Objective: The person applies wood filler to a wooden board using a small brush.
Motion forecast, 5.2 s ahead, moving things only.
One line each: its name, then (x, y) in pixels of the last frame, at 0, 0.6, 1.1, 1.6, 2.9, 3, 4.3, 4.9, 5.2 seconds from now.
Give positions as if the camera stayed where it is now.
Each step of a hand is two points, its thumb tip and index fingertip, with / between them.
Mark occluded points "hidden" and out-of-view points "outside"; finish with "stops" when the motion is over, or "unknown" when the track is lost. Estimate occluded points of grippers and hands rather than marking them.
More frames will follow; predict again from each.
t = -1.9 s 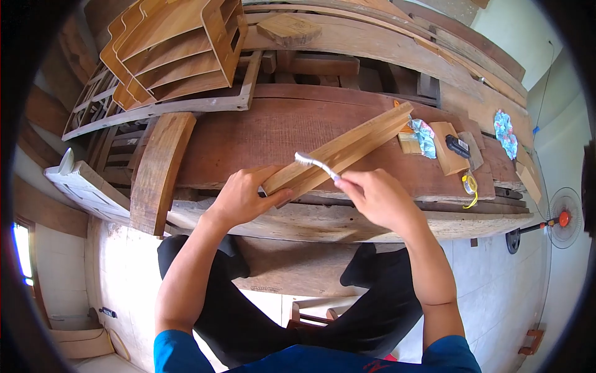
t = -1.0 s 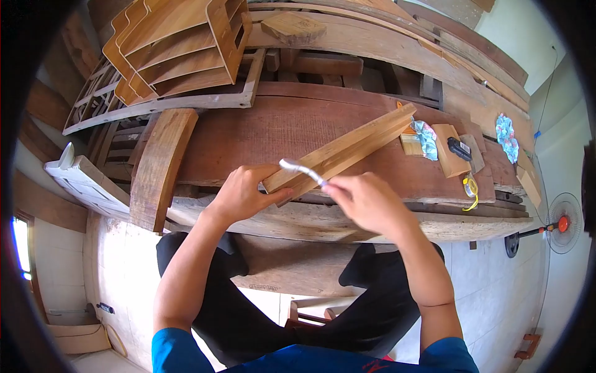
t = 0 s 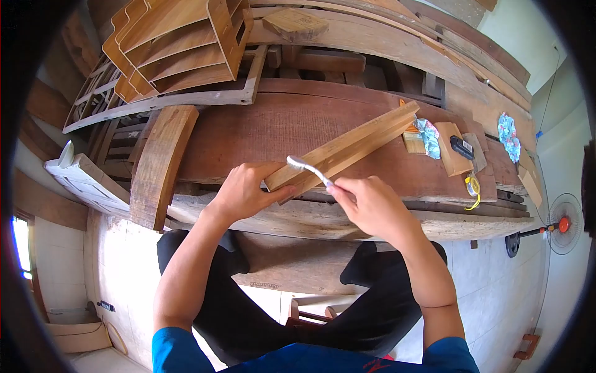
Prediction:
white toothbrush: (312, 169) (347, 145) (346, 156) (367, 138) (383, 134) (378, 139) (417, 117) stops
right hand: (336, 188)/(338, 192) (360, 169)/(364, 172) (364, 175)/(365, 179) (378, 160)/(380, 164) (396, 153)/(399, 154) (392, 155)/(395, 157) (419, 137)/(420, 139) (422, 134)/(424, 135) (422, 131)/(423, 133)

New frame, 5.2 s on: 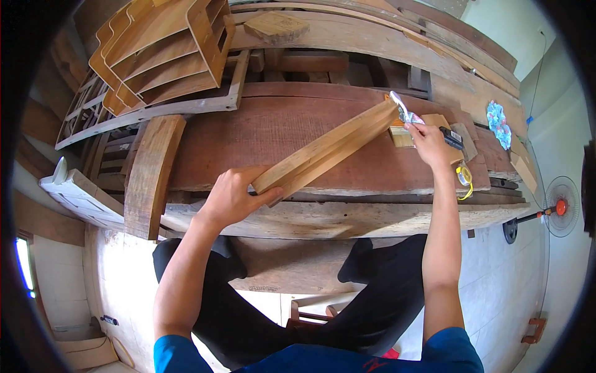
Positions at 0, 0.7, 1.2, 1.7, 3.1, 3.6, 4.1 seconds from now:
white toothbrush: (402, 107) (402, 109) (392, 114) (388, 121) (349, 146) (389, 122) (341, 150)
right hand: (408, 124)/(409, 126) (407, 127)/(409, 129) (399, 133)/(401, 137) (396, 139)/(398, 147) (361, 166)/(362, 171) (394, 143)/(393, 149) (352, 169)/(359, 172)

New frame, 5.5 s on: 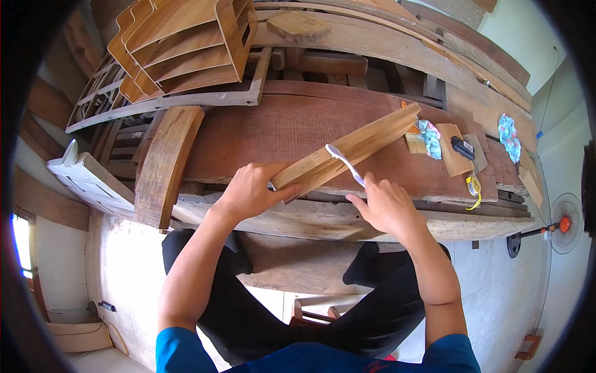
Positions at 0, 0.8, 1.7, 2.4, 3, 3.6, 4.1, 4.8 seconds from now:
white toothbrush: (347, 163) (410, 132) (381, 139) (368, 145) (361, 152) (374, 139) (372, 143) (344, 164)
right hand: (352, 194)/(371, 186) (408, 154)/(414, 161) (386, 163)/(392, 170) (379, 171)/(385, 177) (368, 177)/(377, 186) (382, 164)/(389, 170) (376, 168)/(385, 177) (356, 190)/(365, 194)

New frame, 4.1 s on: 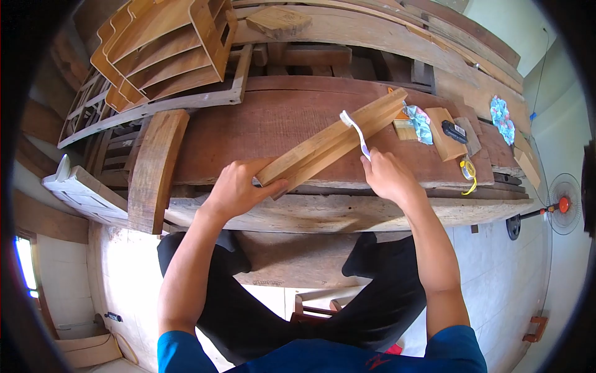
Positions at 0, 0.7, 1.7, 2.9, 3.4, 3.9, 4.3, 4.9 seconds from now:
white toothbrush: (359, 131) (330, 155) (336, 154) (384, 122) (390, 120) (389, 118) (360, 134) (385, 121)
right hand: (364, 158)/(374, 166) (344, 181)/(355, 184) (351, 177)/(359, 181) (385, 143)/(392, 150) (391, 142)/(398, 150) (389, 140)/(395, 150) (366, 161)/(373, 172) (384, 147)/(391, 155)

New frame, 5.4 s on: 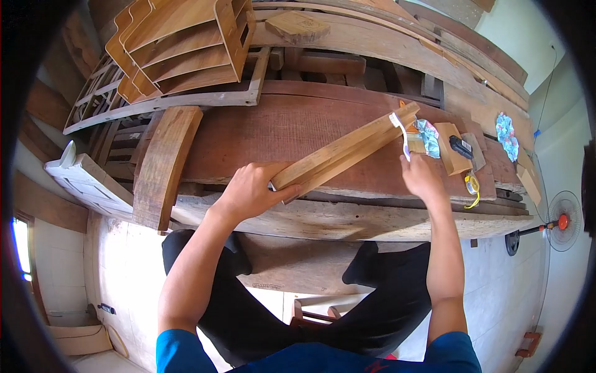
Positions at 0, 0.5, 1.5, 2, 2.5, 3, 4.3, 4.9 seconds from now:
white toothbrush: (404, 133) (410, 133) (350, 152) (309, 172) (342, 155) (312, 171) (401, 134) (365, 146)
left hand: (296, 190)/(287, 171) (295, 190)/(287, 171) (297, 190)/(288, 170) (283, 195)/(274, 175) (280, 194)/(271, 180) (280, 193)/(272, 180) (273, 192)/(267, 180) (274, 191)/(272, 176)
right hand: (401, 154)/(407, 164) (409, 153)/(412, 164) (353, 180)/(368, 186) (318, 188)/(341, 204) (345, 174)/(357, 199) (319, 196)/(335, 214) (395, 155)/(400, 171) (368, 166)/(379, 188)

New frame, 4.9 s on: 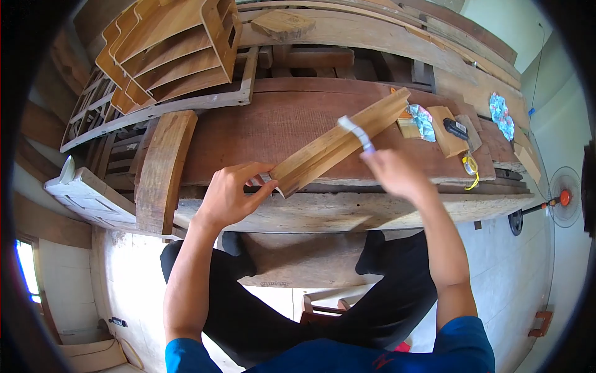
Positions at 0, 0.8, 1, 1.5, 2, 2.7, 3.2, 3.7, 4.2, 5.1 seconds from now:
white toothbrush: (359, 133) (401, 101) (405, 97) (415, 116) (387, 106) (310, 171) (294, 168) (295, 159) (308, 141) (306, 131)
long L-shaped wooden board: (341, 142) (342, 141) (339, 143) (343, 141) (339, 143) (341, 142) (335, 135) (331, 131) (329, 140) (327, 141)
left hand: (273, 185)/(271, 170) (272, 184)/(269, 168) (273, 185)/(272, 169) (271, 184)/(269, 170) (272, 184)/(270, 168) (274, 185)/(272, 161) (261, 163)/(264, 151) (254, 156)/(261, 148) (258, 155)/(262, 147) (249, 153)/(262, 151)
right hand: (364, 152)/(377, 175) (401, 114)/(403, 126) (402, 104)/(405, 119) (413, 120)/(421, 130) (398, 121)/(402, 140) (329, 182)/(328, 182) (312, 174)/(318, 176) (310, 156)/(320, 148) (312, 140)/(328, 127) (312, 134)/(330, 126)

